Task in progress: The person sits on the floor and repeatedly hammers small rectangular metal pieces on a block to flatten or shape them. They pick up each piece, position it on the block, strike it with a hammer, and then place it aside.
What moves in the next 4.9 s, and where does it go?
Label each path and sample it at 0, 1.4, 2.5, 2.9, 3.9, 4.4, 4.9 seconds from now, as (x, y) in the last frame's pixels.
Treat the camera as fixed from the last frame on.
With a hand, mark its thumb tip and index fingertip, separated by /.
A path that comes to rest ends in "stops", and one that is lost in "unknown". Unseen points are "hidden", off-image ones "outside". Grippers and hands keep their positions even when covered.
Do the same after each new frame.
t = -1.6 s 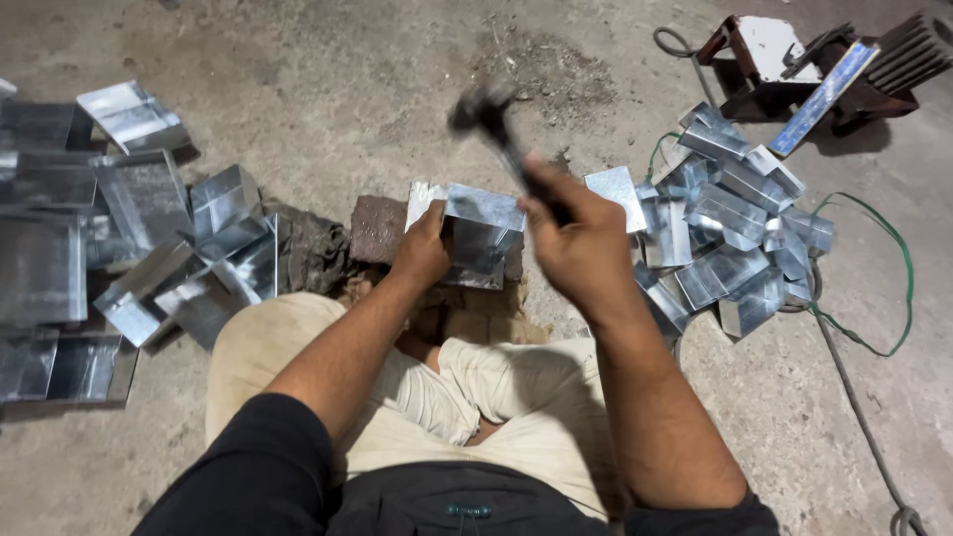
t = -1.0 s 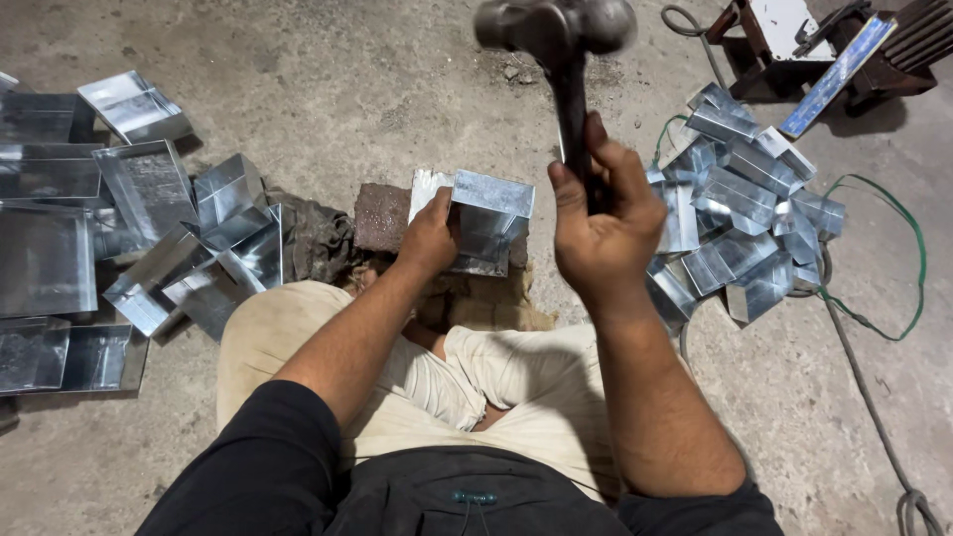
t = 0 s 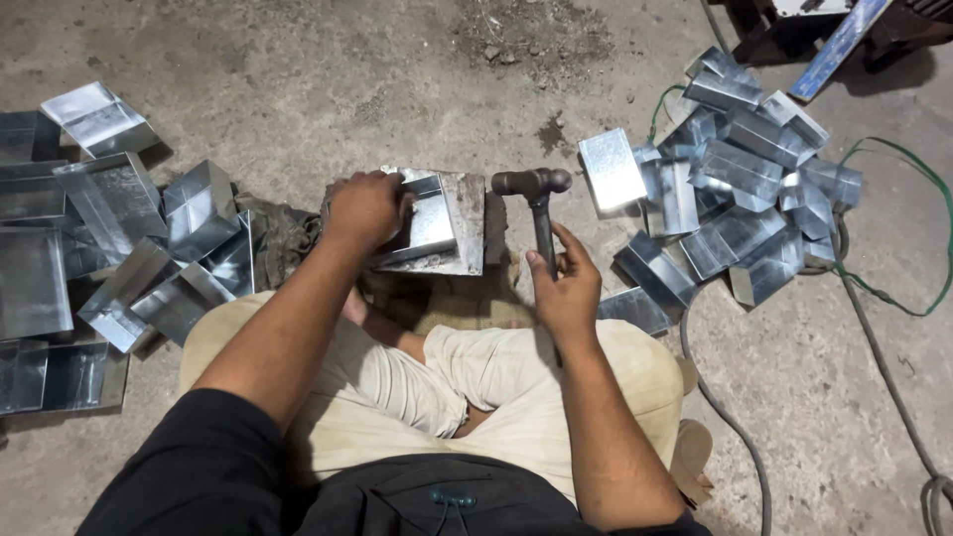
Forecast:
ball-peen hammer: (541, 220) (656, 229) (713, 191) (513, 244) (496, 238) (544, 220) (510, 238)
rectangular sheet-metal tray: (408, 220) (383, 245) (432, 189) (423, 194) (380, 249) (406, 221) (406, 218)
left hand: (409, 204)/(398, 181) (396, 231)/(374, 216) (431, 251)/(402, 159) (430, 255)/(397, 161) (391, 235)/(372, 199) (405, 266)/(408, 185) (427, 245)/(402, 176)
right hand: (530, 250)/(551, 221) (526, 255)/(543, 225) (650, 279)/(682, 256) (523, 293)/(532, 259) (505, 278)/(515, 249) (537, 266)/(554, 243) (516, 277)/(525, 250)

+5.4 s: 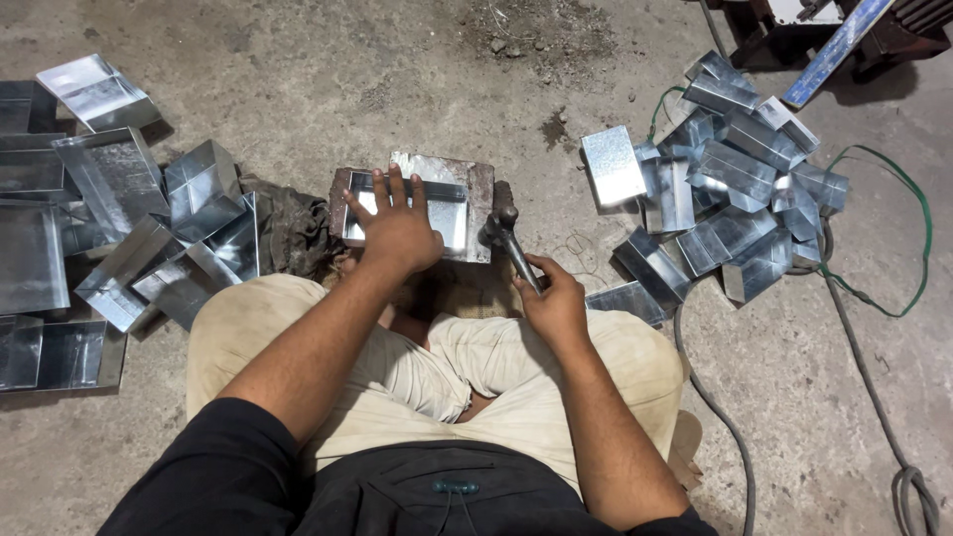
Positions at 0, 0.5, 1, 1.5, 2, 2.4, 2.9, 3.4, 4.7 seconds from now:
ball-peen hammer: (511, 247) (484, 218) (540, 227) (538, 235) (539, 231) (533, 223) (490, 239) (489, 220) (478, 251)
rectangular sheet-metal tray: (405, 211) (401, 214) (398, 212) (411, 221) (399, 221) (400, 216) (401, 211) (399, 223) (743, 175)
left hand: (432, 235)/(412, 175) (422, 239)/(413, 178) (428, 229)/(409, 172) (397, 223)/(416, 173) (429, 274)/(441, 176) (411, 266)/(422, 175) (411, 265)/(424, 176) (405, 277)/(420, 188) (314, 211)/(290, 172)
right hand: (516, 281)/(525, 255) (493, 246)/(500, 221) (531, 251)/(542, 237) (528, 258)/(540, 244) (530, 257)/(542, 241) (534, 264)/(546, 243) (504, 272)/(512, 247) (496, 249)/(505, 226) (470, 284)/(488, 239)

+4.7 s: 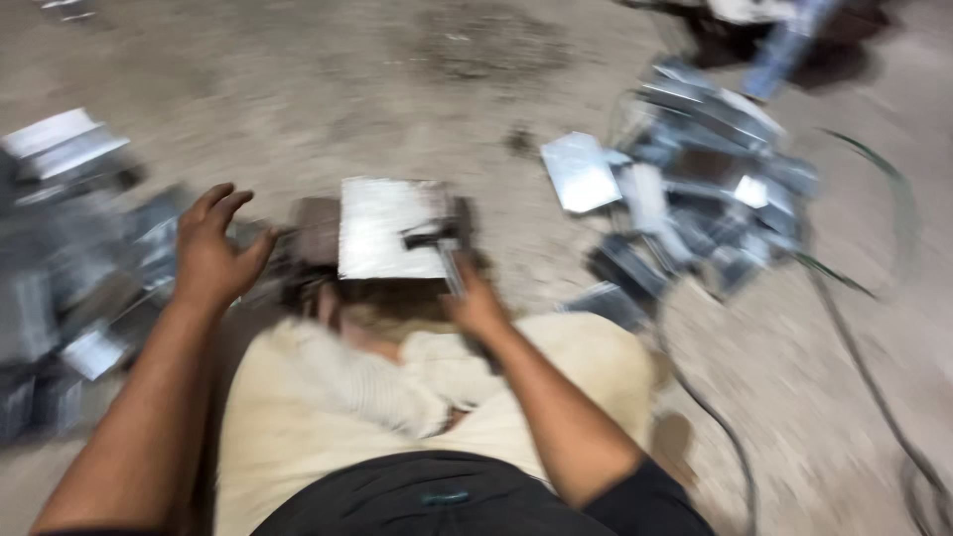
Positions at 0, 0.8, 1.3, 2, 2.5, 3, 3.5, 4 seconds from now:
ball-peen hammer: (448, 262) (472, 255) (474, 248) (454, 235) (446, 234) (707, 228) (470, 193) (499, 181)
rectangular sheet-metal tray: hidden (178, 293) (345, 205) (360, 207) (362, 204) (340, 241) (345, 240) (374, 186)
left hand: (273, 235)/(247, 198) (228, 296)/(214, 296) (360, 238)/(371, 231) (379, 259)/(366, 170) (379, 257)/(364, 173) (358, 223)/(347, 222) (363, 221)/(352, 225) (387, 232)/(336, 135)
right hand: (442, 296)/(457, 249) (470, 286)/(481, 253) (465, 274)/(479, 243) (464, 271)/(463, 238) (458, 268)/(458, 233) (595, 262)/(652, 255) (467, 254)/(479, 220) (505, 241)/(521, 197)

